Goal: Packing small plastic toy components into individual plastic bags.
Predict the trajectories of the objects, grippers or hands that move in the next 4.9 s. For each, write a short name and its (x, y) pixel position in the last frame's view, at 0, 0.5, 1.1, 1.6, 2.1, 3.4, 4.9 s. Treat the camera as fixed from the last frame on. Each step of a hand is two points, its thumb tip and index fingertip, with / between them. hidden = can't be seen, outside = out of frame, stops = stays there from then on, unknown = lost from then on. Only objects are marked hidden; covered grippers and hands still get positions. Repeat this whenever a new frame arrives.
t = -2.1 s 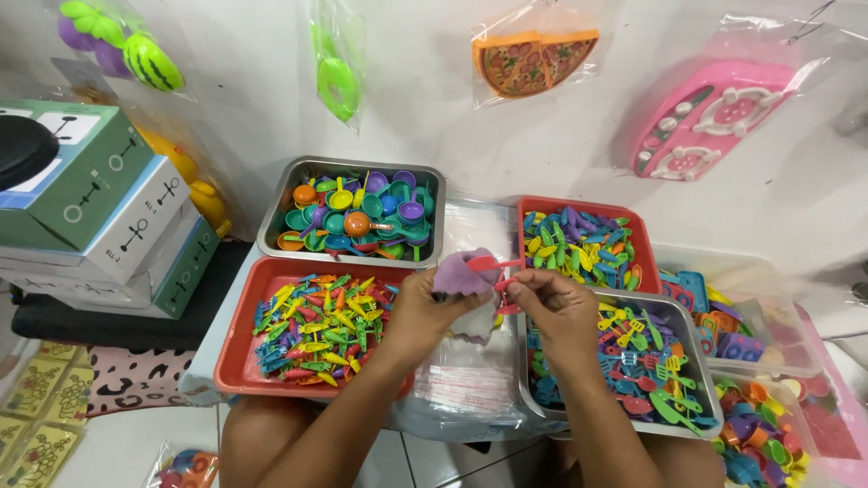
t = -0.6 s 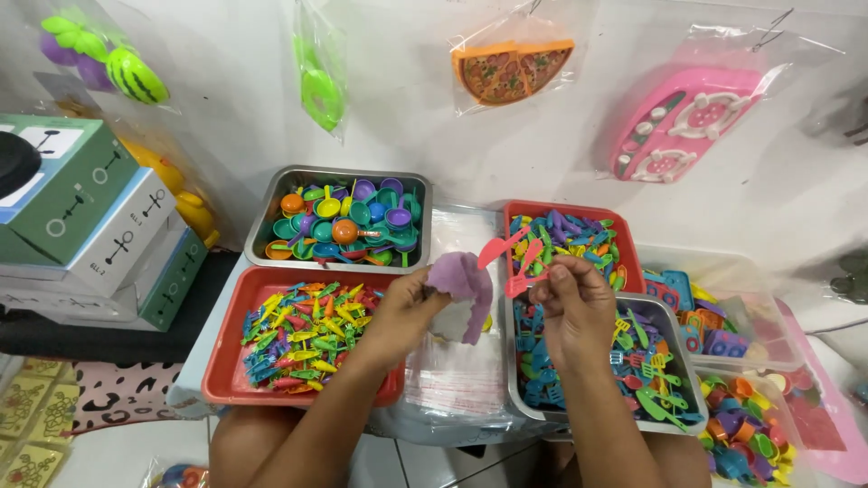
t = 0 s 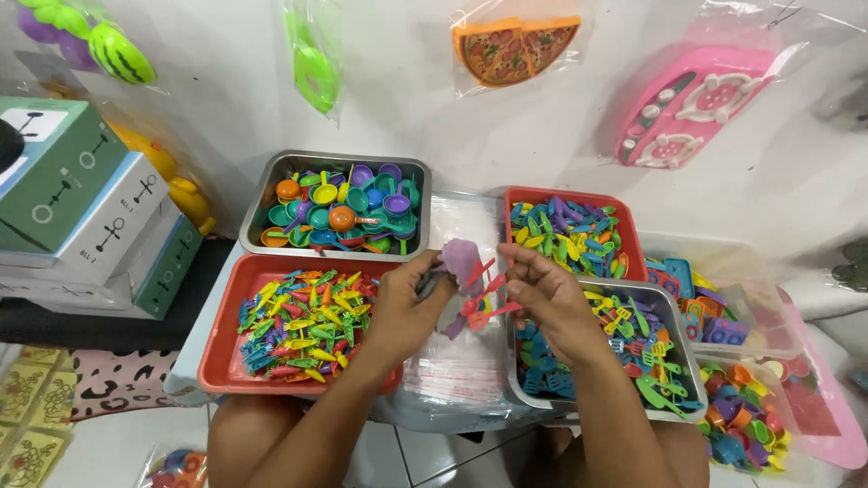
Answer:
purple cloth: (460, 267) (458, 268) (455, 274) (493, 292) (457, 285) (467, 279) (562, 254)
red toy utensil set: (486, 296) (503, 298) (554, 276) (520, 266) (493, 258) hidden (427, 285)
left hand: (450, 284)/(461, 268) (444, 283)/(456, 265) (436, 269)/(446, 248) (489, 297)/(483, 268) (455, 272)/(458, 267) (465, 278)/(460, 265) (462, 249)/(457, 216)
right hand: (508, 282)/(502, 250) (517, 272)/(510, 259) (585, 252)/(583, 243) (543, 255)/(551, 248) (493, 292)/(498, 279) (491, 286)/(490, 271) (598, 244)/(601, 232)

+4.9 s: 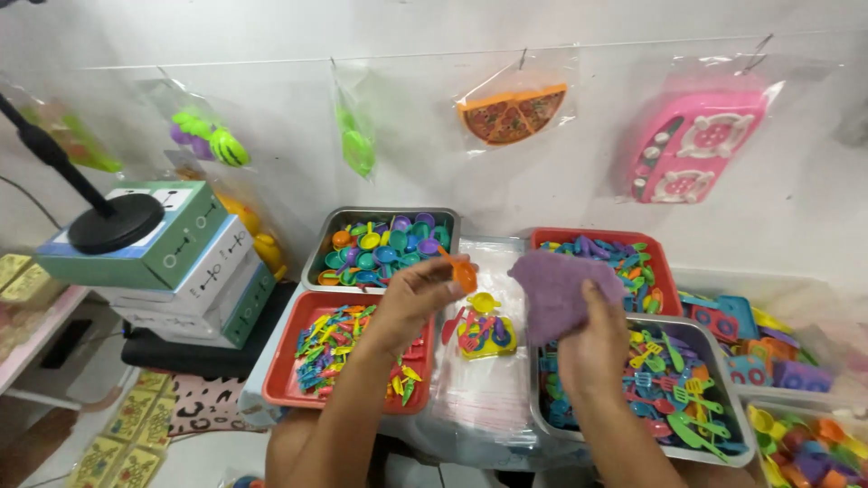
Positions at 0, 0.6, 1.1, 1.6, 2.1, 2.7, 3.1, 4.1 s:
purple cloth: (559, 293) (482, 320) (504, 304) (493, 342) (564, 278) (574, 282) (546, 291) (509, 302)
orange toy pan: (462, 275) (464, 300) (452, 312) (452, 308) (451, 305) (486, 310) stops
left hand: (462, 288)/(460, 260) (465, 321)/(467, 293) (441, 306)/(461, 304) (471, 336)/(473, 354) (447, 303)/(451, 301) (422, 304)/(434, 289) (360, 342)/(366, 329) (484, 313)/(485, 308)
right hand: (590, 283)/(594, 272) (476, 313)/(469, 322) (535, 284)/(518, 298) (506, 346)/(493, 334) (588, 265)/(588, 266) (604, 268)/(593, 253) (571, 270)/(558, 261) (520, 294)/(526, 305)

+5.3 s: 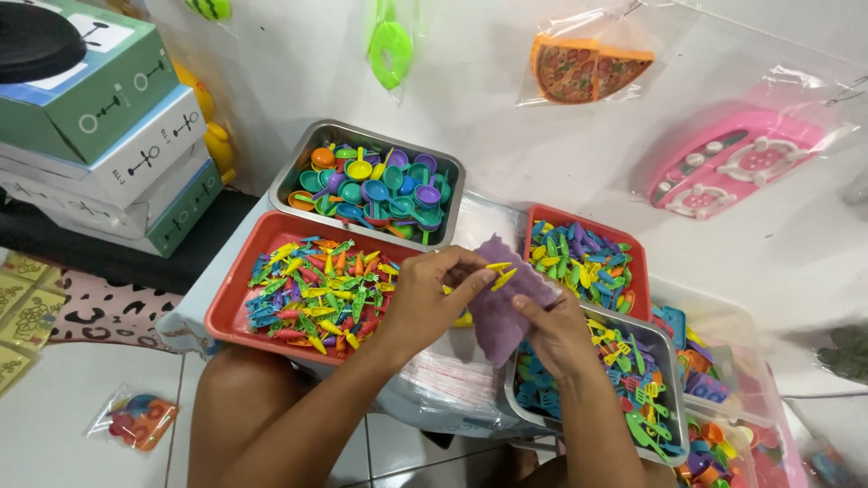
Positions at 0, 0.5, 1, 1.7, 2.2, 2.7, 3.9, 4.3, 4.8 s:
purple cloth: (506, 301) (508, 312) (514, 313) (534, 308) (511, 312) (507, 356) (496, 323) (493, 327) (506, 320)
left hand: (489, 280)/(488, 270) (501, 294)/(499, 282) (492, 292)/(490, 286) (526, 325)/(503, 244) (499, 319)/(514, 295) (510, 315)/(520, 313) (493, 290)/(495, 292) (495, 289)/(501, 294) (496, 296)/(501, 275)
right hand: (514, 295)/(513, 279) (498, 294)/(502, 283) (507, 288)/(516, 270) (555, 281)/(551, 266) (506, 345)/(519, 295) (521, 314)/(529, 304) (511, 305)/(514, 301) (506, 299)/(517, 296) (518, 310)/(527, 300)

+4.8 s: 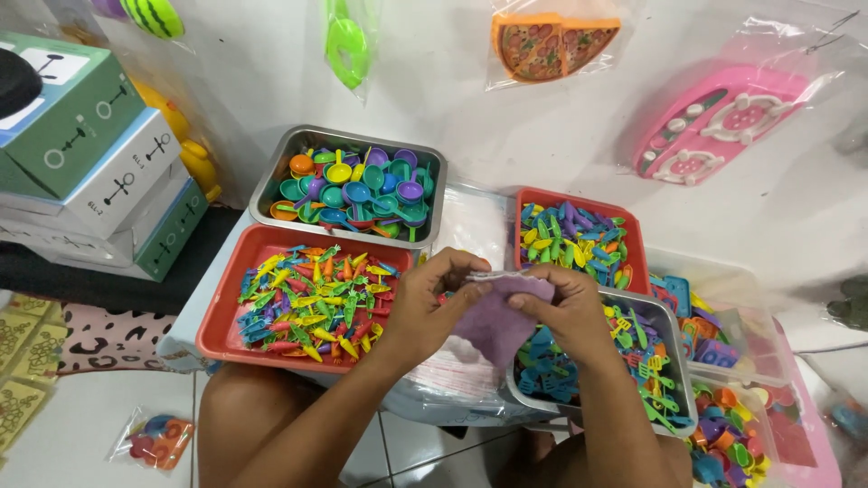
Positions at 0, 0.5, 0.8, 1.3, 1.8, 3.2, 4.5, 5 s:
purple cloth: (498, 313) (494, 303) (495, 333) (550, 246) (499, 209) stops
clear plastic bag: hidden hidden hidden hidden hidden (459, 345) (449, 306) (457, 302)
left hand: (484, 290)/(488, 269) (491, 320)/(480, 295) (482, 343)/(483, 313) (439, 279)/(440, 257) (427, 280)/(431, 258) (451, 313)/(456, 306) (398, 242)/(402, 239) (363, 219)/(472, 226)
right hand: (510, 302)/(519, 291) (521, 287)/(523, 239) (514, 340)/(498, 294) (575, 234)/(590, 201) (541, 197)/(571, 166) (475, 311)/(474, 308) (492, 284)/(481, 268) (479, 297)/(485, 286)

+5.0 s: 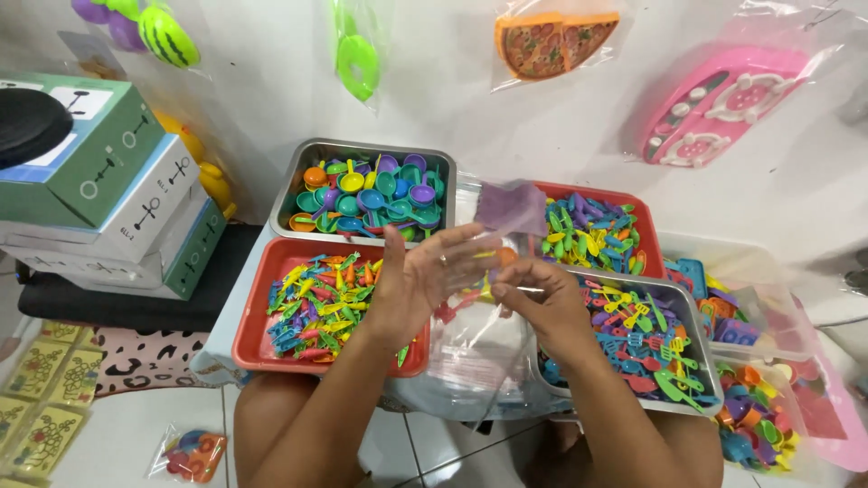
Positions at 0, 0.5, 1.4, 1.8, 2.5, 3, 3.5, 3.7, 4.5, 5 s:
red toy utensil set: (446, 309) (446, 309) (446, 309) (446, 309) (446, 309) (450, 264) stops
clear plastic bag: (475, 298) (487, 281) (400, 238) (376, 238) (378, 238) (379, 239) (390, 239) (389, 240) (391, 248) (404, 250)
yellow toy stove: (482, 287) (482, 287) (482, 287) (481, 278) (483, 280) (484, 282) (473, 265) (487, 275) stops
left hand: (380, 225)/(484, 224) (479, 274)/(480, 260) (406, 218)/(415, 213) (359, 200)/(368, 196) (358, 208)/(370, 202) (360, 208)/(370, 202) (367, 211)/(379, 205) (377, 210)/(387, 205) (381, 215)/(392, 207) (390, 217)/(400, 214)
right hand: (496, 291)/(500, 281) (510, 284)/(541, 226) (503, 279)/(510, 260) (482, 302)/(474, 259) (470, 301)/(464, 290) (476, 276)/(482, 251) (462, 280)/(466, 258) (482, 305)/(490, 256) (494, 297)/(487, 255) (493, 273)/(505, 263)

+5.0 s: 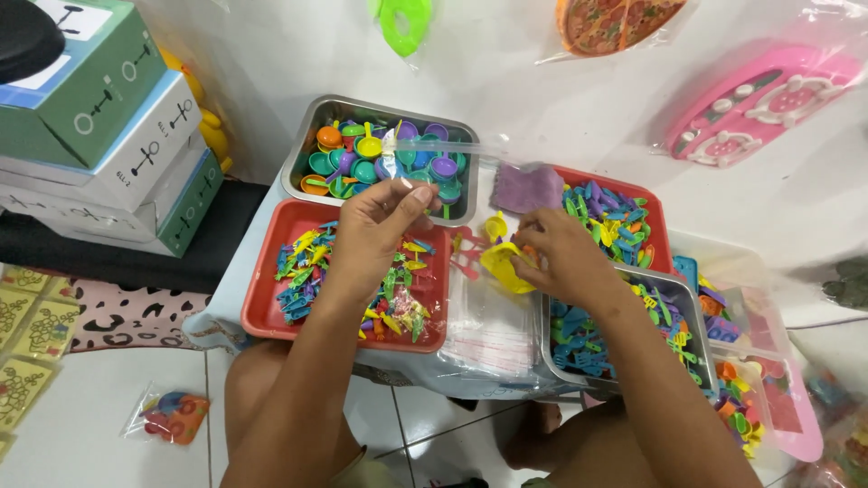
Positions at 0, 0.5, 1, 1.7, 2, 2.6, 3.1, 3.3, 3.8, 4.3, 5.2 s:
clear plastic bag: (434, 228) (480, 247) (502, 277) (509, 287) (507, 288) (529, 287) (520, 287) (519, 289) (511, 300) (513, 300) (519, 308)
yellow toy stove: (507, 267) (584, 214) (661, 220) (564, 233) (553, 231) (569, 218) (556, 231) (551, 236) (544, 244) (549, 251) (545, 279)
left hand: (424, 191)/(433, 189) (465, 223)/(470, 219) (495, 253)/(500, 244) (517, 282)/(519, 279) (517, 280)/(520, 270) (527, 278)/(531, 258) (519, 274)/(523, 249) (523, 273)/(522, 245) (517, 269)/(520, 248) (528, 270)/(527, 253) (525, 271)/(525, 257)
right hand: (512, 261)/(524, 252) (649, 245)/(615, 207) (654, 249)/(669, 221) (579, 255)/(589, 227) (571, 250)/(581, 213) (587, 238)/(594, 204) (578, 242)/(582, 208) (575, 245)/(578, 213) (563, 254)/(564, 223) (566, 258)/(570, 227) (558, 274)/(555, 256)

